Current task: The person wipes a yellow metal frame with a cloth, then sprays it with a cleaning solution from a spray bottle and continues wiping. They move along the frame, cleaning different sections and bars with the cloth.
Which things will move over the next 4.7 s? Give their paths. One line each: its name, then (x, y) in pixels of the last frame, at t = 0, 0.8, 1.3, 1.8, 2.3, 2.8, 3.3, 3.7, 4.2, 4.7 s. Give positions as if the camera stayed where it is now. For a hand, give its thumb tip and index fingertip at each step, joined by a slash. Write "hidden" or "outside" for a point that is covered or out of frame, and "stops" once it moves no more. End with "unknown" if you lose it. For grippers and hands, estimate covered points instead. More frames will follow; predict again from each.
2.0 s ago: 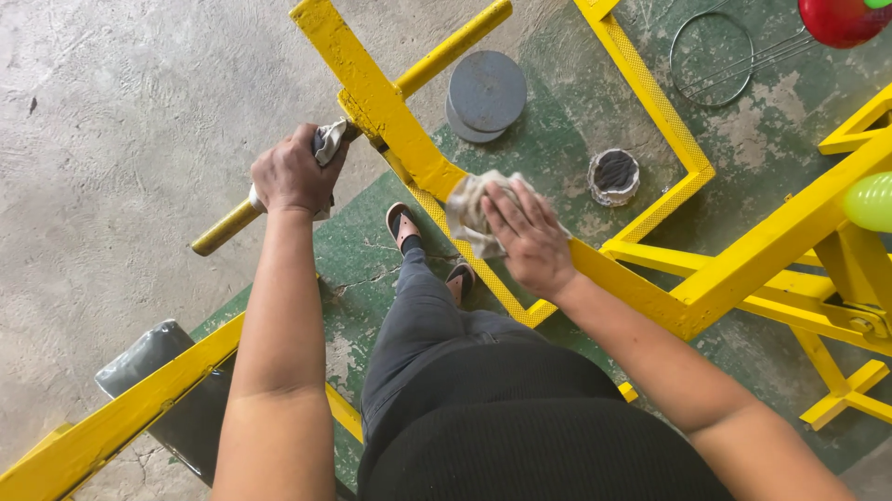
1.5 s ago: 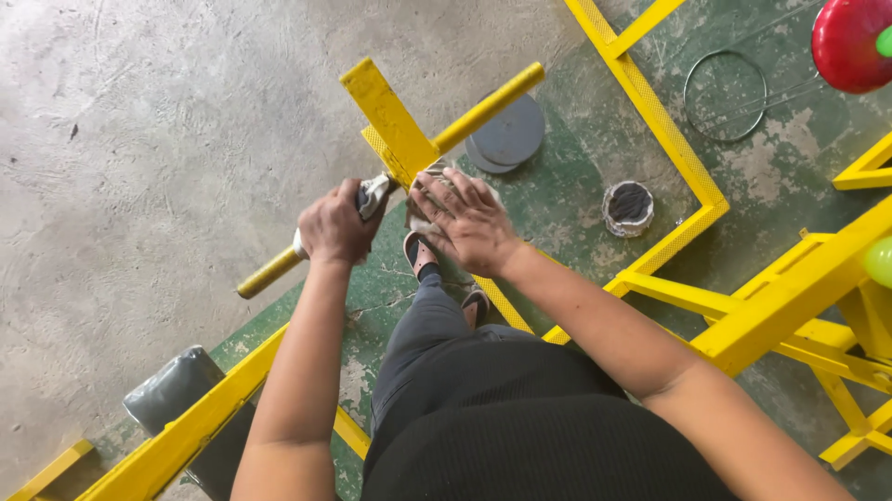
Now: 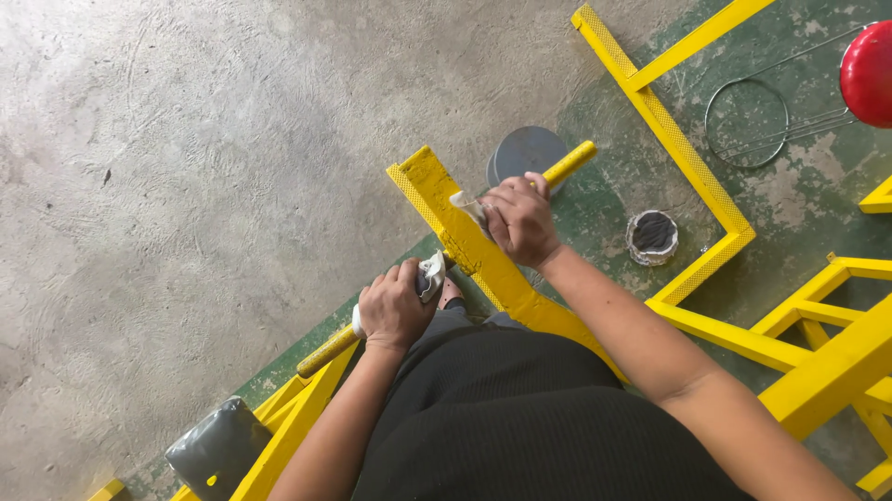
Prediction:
crumpled beige cloth: (481, 209) (525, 169) (546, 132) (594, 128) (543, 182) (526, 207) (571, 160) (588, 143) (556, 168) (520, 202)
right hand: (486, 209)/(483, 203) (536, 162)/(538, 165) (569, 113)/(568, 137) (626, 119)/(594, 113) (556, 164)/(541, 159) (533, 194)/(516, 192) (542, 168)/(597, 155) (593, 134)/(599, 138) (591, 156)/(558, 143) (539, 183)/(516, 186)

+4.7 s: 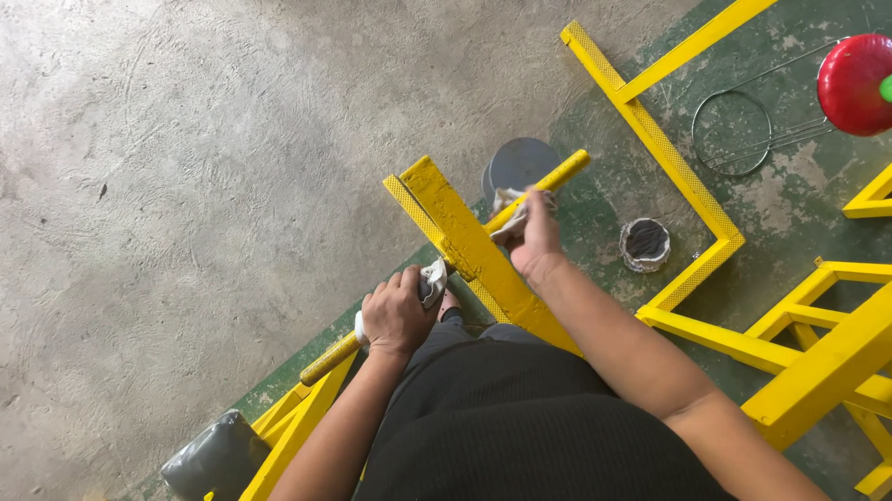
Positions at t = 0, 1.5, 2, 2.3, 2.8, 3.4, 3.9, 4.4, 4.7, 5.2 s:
crumpled beige cloth: (516, 212) (470, 194) (483, 217) (492, 232) (525, 181) (581, 151) (543, 200) (524, 223) (525, 230) (460, 232)
right hand: (535, 193)/(512, 195) (463, 197)/(482, 203) (492, 231)/(496, 221) (501, 245)/(497, 229) (528, 186)/(539, 193) (609, 144)/(583, 137) (575, 189)/(549, 180) (530, 199)/(517, 207) (508, 228)/(503, 225) (466, 271)/(478, 225)

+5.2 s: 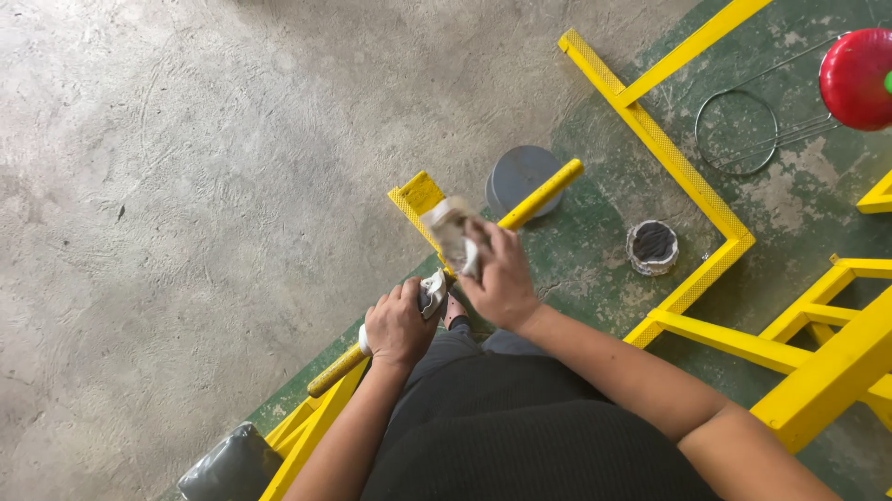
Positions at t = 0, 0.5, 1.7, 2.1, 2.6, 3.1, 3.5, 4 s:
crumpled beige cloth: (456, 232) (447, 228) (427, 185) (433, 185) (382, 268) (339, 320) (343, 323) (333, 317)
white cloth with dark gray patch: (431, 294) (411, 300) (339, 279) (342, 279) (340, 306) (316, 348) stops
left hand: (439, 302)/(418, 279) (420, 307)/(399, 289) (356, 283)/(323, 270) (359, 275)/(334, 266) (347, 299)/(341, 286) (313, 346)/(314, 337) stops
right hand: (463, 270)/(473, 225) (466, 267)/(458, 218) (435, 219)/(421, 190) (424, 214)/(422, 199) (381, 287)/(369, 272) (346, 331)/(340, 328) (352, 329)/(350, 323) (331, 317)/(331, 312)

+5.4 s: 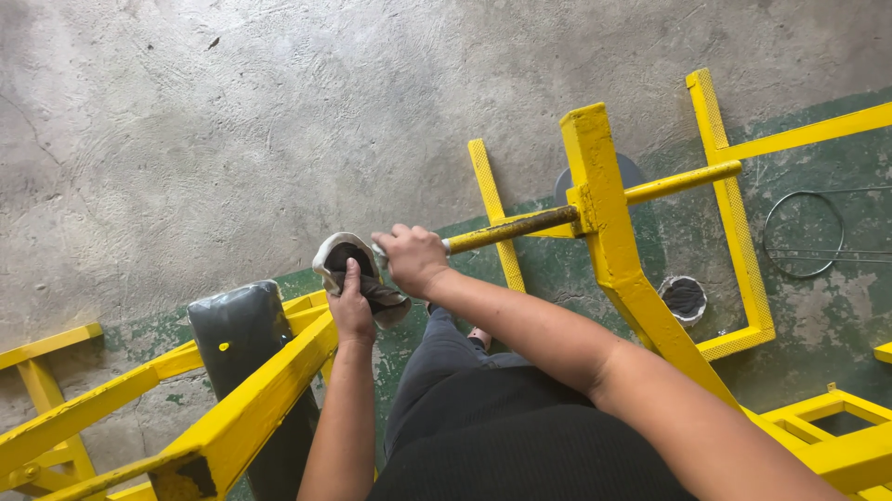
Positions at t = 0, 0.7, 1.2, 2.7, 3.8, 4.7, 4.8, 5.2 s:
crumpled beige cloth: (383, 255) (445, 245) (487, 220) (400, 268) (525, 208) (561, 200) (573, 205) (608, 177)
white cloth with dark gray patch: (348, 266) (390, 245) (393, 238) (365, 259) (433, 232) (418, 199) (415, 196) (410, 185)
left hand: (348, 261)/(348, 254) (399, 244)/(390, 234) (401, 237)/(398, 232) (373, 259)/(375, 251) (438, 240)/(429, 217) (424, 208)/(415, 188) (422, 203)/(412, 186) (417, 191)/(407, 175)
right hand: (393, 253)/(378, 241) (459, 243)/(446, 221) (490, 238)/(497, 205) (410, 273)/(394, 260) (532, 230)/(539, 203) (580, 199)/(564, 184) (587, 205)/(574, 192) (610, 189)/(621, 163)

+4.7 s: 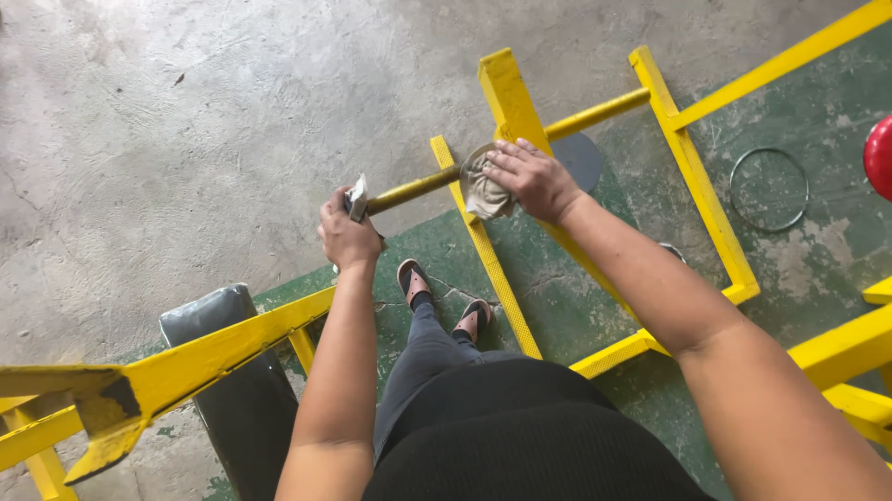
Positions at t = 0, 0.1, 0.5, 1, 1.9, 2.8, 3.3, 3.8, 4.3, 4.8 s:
crumpled beige cloth: (486, 182) (498, 186) (522, 153) (514, 153) (542, 167) (540, 234) (528, 195) (534, 228) (537, 267) (499, 320)
white cloth with dark gray patch: (355, 200) (352, 198) (347, 188) (368, 194) (498, 235) (485, 251) (478, 253) stops
left hand: (363, 209)/(351, 191) (360, 204)/(348, 189) (355, 193)/(342, 179) (364, 204)/(358, 183) (498, 248)/(487, 220) (482, 266)/(475, 233) (478, 267)/(473, 235) (480, 266)/(473, 234) (476, 269)/(470, 237) (474, 272)/(473, 234)
right hand: (503, 179)/(486, 167) (511, 184)/(496, 173) (527, 164)/(530, 137) (516, 190)/(511, 154) (525, 194)/(523, 168) (543, 264)/(532, 238) (511, 211)/(507, 191) (518, 246)/(512, 225) (522, 289)/(518, 269) (507, 310)/(499, 297)

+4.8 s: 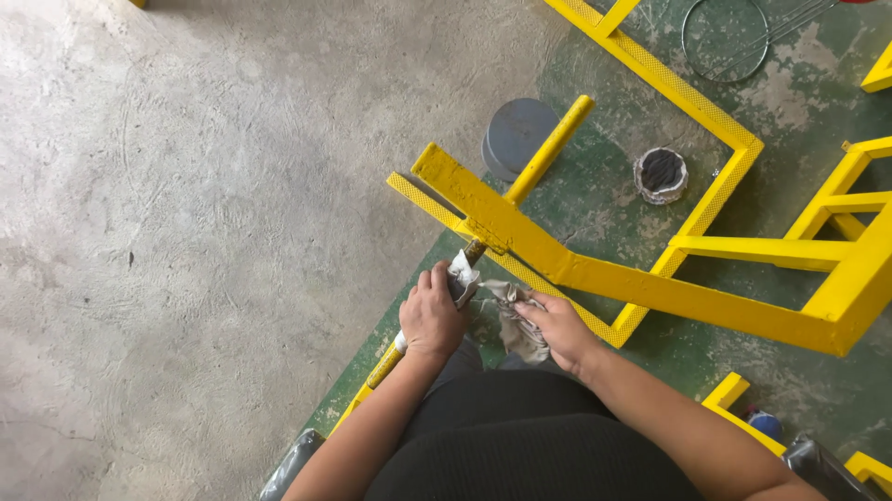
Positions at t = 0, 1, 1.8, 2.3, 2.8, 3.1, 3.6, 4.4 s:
crumpled beige cloth: (519, 319) (497, 269) (470, 239) (467, 239) (468, 231) (471, 238) stops
right hand: (519, 307)/(506, 298) (520, 242)/(498, 227) (495, 226)/(487, 215) (490, 207)/(486, 208) (491, 197)/(477, 209) (502, 207)/(485, 211) (512, 240)/(482, 228) (509, 216)/(485, 213)

